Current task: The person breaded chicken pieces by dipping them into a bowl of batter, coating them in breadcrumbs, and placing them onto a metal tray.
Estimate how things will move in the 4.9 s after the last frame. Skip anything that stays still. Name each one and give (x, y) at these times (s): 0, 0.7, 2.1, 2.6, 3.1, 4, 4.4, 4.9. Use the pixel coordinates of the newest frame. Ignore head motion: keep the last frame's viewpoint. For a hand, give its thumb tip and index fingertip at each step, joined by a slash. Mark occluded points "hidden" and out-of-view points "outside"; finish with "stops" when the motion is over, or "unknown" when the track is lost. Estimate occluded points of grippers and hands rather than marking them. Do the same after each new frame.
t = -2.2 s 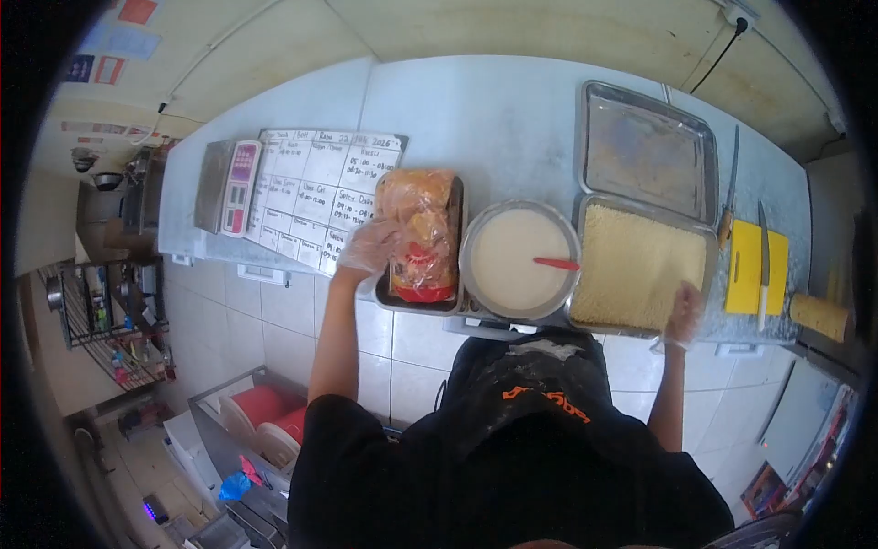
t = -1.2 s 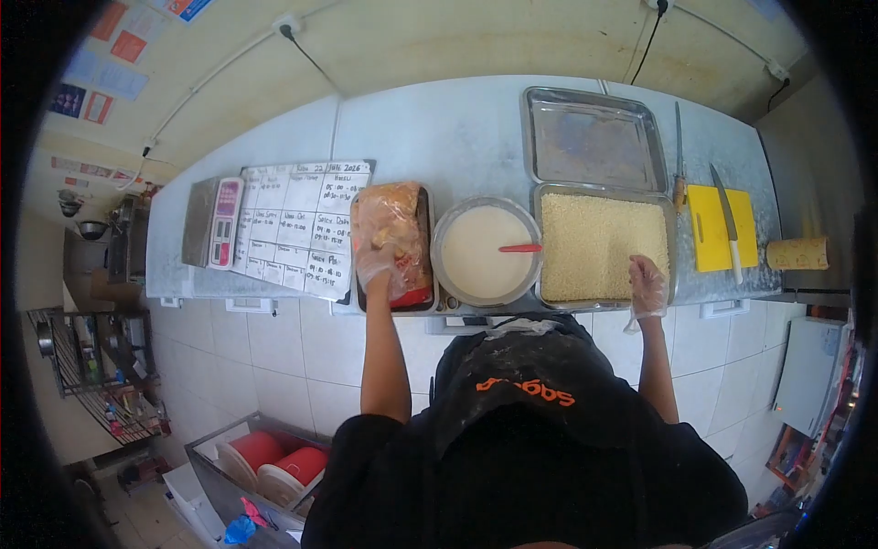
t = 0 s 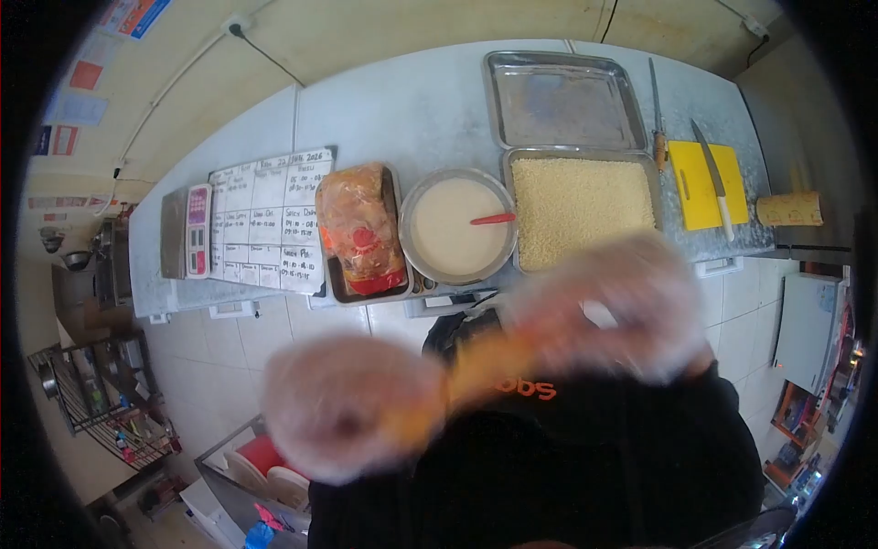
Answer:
red-handled spoon: (490, 220) (487, 215) (505, 256) (510, 223) stops
chicken fillet: (473, 373) (432, 211) (442, 233) (430, 233) (450, 231) hidden hidden hidden
left hand: (430, 391)/(425, 364) (430, 230)/(430, 218) (445, 233)/(430, 234) (412, 226)/(405, 223) (454, 220)/(442, 214) (351, 253)/(349, 251) (355, 251)/(352, 246) (384, 209)/(362, 202)
right hand: (553, 359)/(515, 324) (509, 221)/(510, 218) (521, 260)/(529, 252) (659, 237)/(668, 234) (660, 242)/(671, 224) (618, 203)/(616, 179) (600, 214)/(596, 187) (553, 239)/(555, 191)

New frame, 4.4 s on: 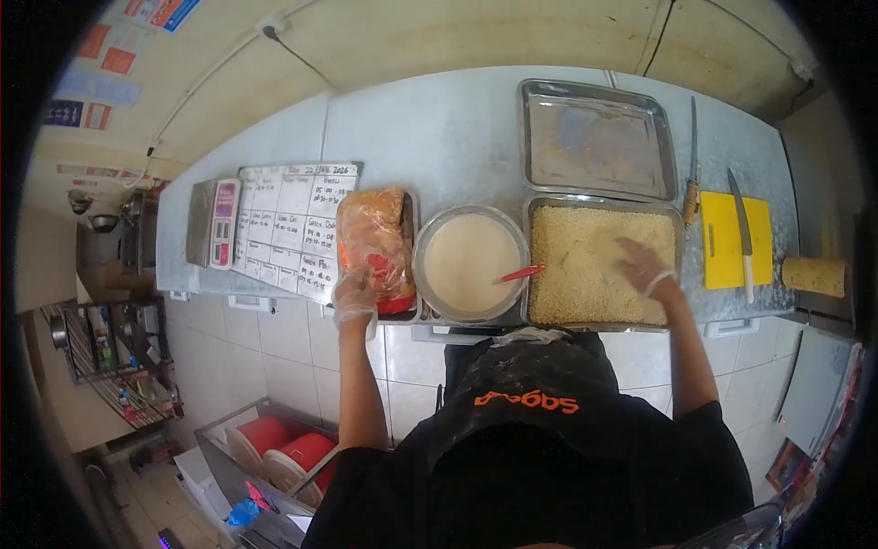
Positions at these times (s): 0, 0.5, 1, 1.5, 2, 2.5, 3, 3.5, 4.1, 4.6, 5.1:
chicken fillet: hidden hidden hidden hidden hidden hidden hidden hidden hidden (629, 258) (603, 201)
chicken fillet: hidden hidden hidden hidden hidden (374, 265) (447, 294) (445, 282) (444, 279) (441, 277) (432, 284)
left hand: (367, 275)/(365, 269) (399, 238)/(379, 227) (391, 239)/(379, 231) (401, 250)/(388, 232) (380, 255)/(374, 241) (372, 276)/(356, 252) (448, 289)/(444, 272) (452, 276)/(445, 266) (444, 280)/(436, 271) (441, 282)/(433, 275) (433, 288)/(422, 282)
right hand: (615, 268)/(617, 239) (564, 288)/(574, 238) (598, 266)/(600, 240) (603, 272)/(596, 249) (638, 295)/(646, 266) (602, 267)/(605, 242) (568, 280)/(584, 234) (603, 268)/(617, 234) (596, 255)/(614, 243) (627, 269)/(637, 249) (613, 209)/(616, 184)

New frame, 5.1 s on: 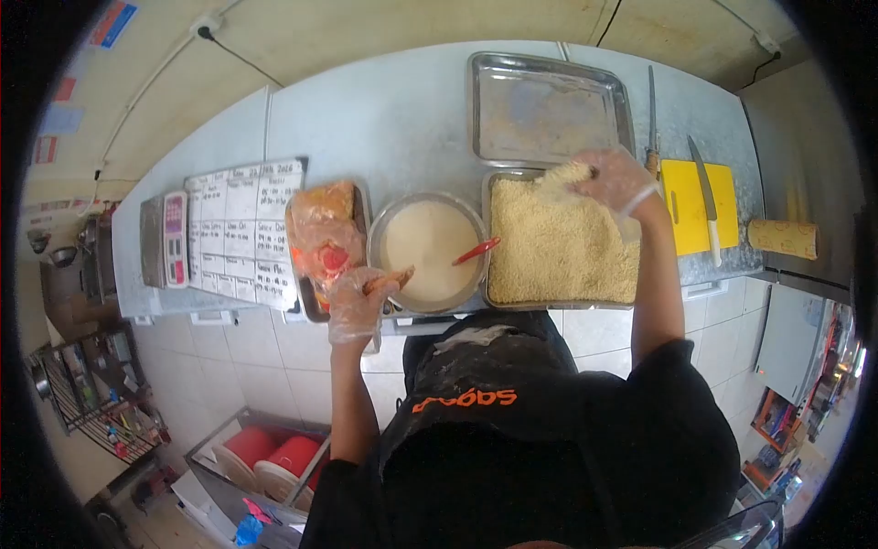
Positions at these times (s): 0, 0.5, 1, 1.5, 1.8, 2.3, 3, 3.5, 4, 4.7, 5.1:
red-handled spoon: (475, 251) (475, 251) (475, 251) (461, 274) (464, 257) (460, 273) (466, 277) (475, 249) stops
chicken fillet: (562, 178) (496, 97) stops
chicken fillet: (391, 281) (397, 275) (393, 272) (412, 271) (415, 276) (414, 257) (408, 265) (389, 270) (387, 262) (550, 243) hidden
left hand: (393, 286)/(380, 280) (397, 272)/(386, 267) (395, 269)/(385, 263) (412, 292)/(406, 289) (414, 273)/(405, 270) (427, 288)/(409, 273) (418, 280)/(403, 262) (399, 278)/(383, 262) (399, 273)/(381, 249) (503, 247)/(501, 217) (331, 264)/(322, 247)
right hand: (575, 187)/(576, 161) (496, 89)/(492, 74) (484, 122)/(486, 113) (474, 278)/(483, 266) (486, 257)/(489, 255) (482, 271)/(485, 270) (487, 276)/(492, 276) (613, 250)/(623, 235) (651, 266)/(654, 264) (589, 263)/(601, 236) (603, 231)/(601, 202)

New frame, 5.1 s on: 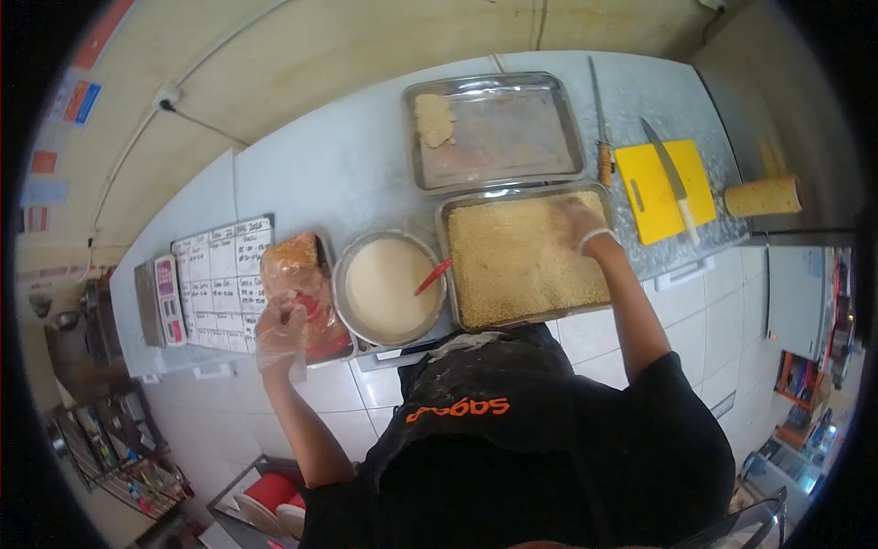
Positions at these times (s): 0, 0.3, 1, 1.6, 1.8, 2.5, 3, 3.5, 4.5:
chicken fillet: hidden hidden hidden hidden (299, 309) (300, 312) (307, 319) (340, 318) (376, 300)
left hand: (298, 311)/(289, 297) (289, 331)/(291, 327) (317, 277)/(286, 276) (301, 303)/(293, 292) (295, 312)/(291, 303) (278, 313)/(289, 306) (299, 328)/(296, 316) (310, 306)/(325, 306) (351, 291)/(352, 287)
right hand: (561, 237)/(554, 207) (545, 256)/(538, 226) (493, 287)/(488, 236) (519, 285)/(508, 256) (525, 275)/(512, 234) (557, 282)/(570, 249) (497, 261)/(511, 221) (512, 273)/(522, 224) (559, 271)/(570, 246)

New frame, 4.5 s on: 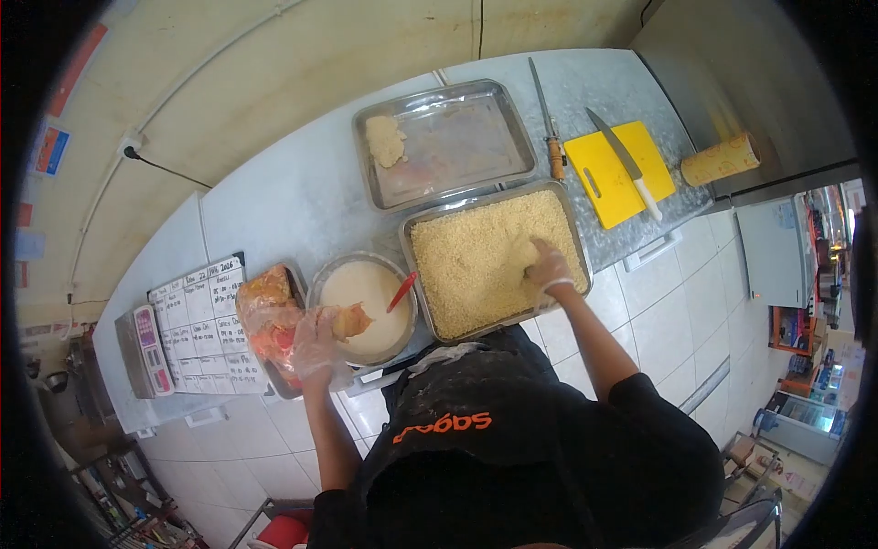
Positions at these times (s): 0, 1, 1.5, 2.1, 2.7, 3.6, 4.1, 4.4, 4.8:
red-handled spoon: (401, 291) (401, 291) (401, 291) (401, 291) (401, 291) (401, 291) (394, 308) (390, 300) (400, 315)
chicken fillet: (520, 261) (532, 250) (538, 245) (509, 240) (507, 221) (409, 136) stops
chicken fillet: (350, 321) (349, 323) (348, 321) (343, 327) (336, 329) (332, 322) (346, 320) (355, 341) (356, 317)
left hand: (325, 315)/(325, 312) (349, 323)/(343, 314) (343, 321)/(340, 314) (344, 327)/(340, 318) (337, 328)/(331, 322) (330, 334)/(325, 328) (355, 343)/(354, 338) (358, 344)/(356, 336) (369, 342)/(357, 328)
right hand: (525, 268)/(533, 242) (484, 269)/(488, 224) (523, 238)/(534, 238) (499, 252)/(506, 228) (506, 228)/(501, 210) (407, 121)/(401, 114) (399, 304)/(406, 294) (412, 302)/(410, 295) (420, 312)/(418, 308)

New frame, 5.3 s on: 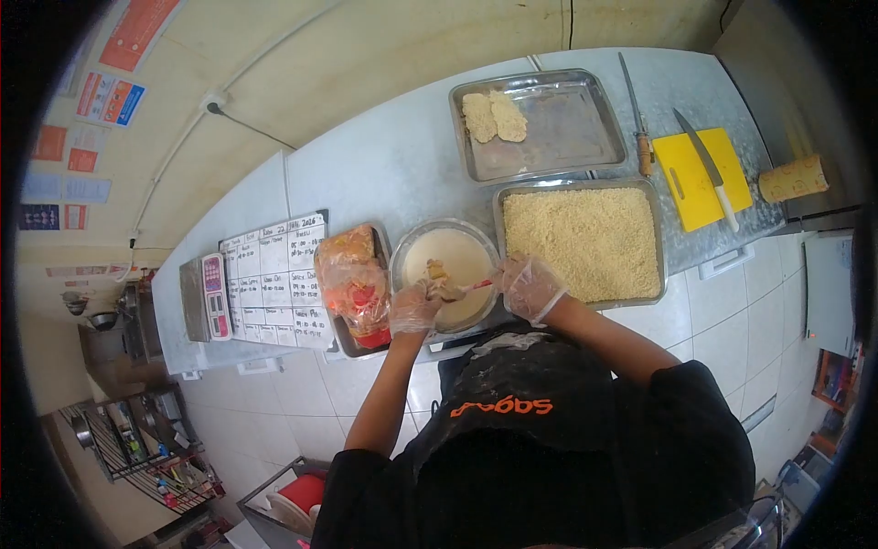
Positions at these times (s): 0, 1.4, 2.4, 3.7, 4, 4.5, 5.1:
red-handled spoon: (477, 285) (486, 261) stops
chicken fillet: (439, 280) (420, 280) hidden hidden hidden hidden hidden
left hand: (438, 297)/(430, 285) (422, 281)/(414, 271) (351, 294)/(344, 289) (360, 263)/(330, 246) (353, 256)/(333, 243) (350, 277)/(338, 270) (351, 300)/(333, 293)
right hand: (505, 286)/(502, 279) (660, 241)/(664, 229) (602, 222)/(593, 195) (555, 249)/(556, 221) (563, 278)/(556, 247) (601, 287)/(587, 273) (604, 246)/(605, 219)

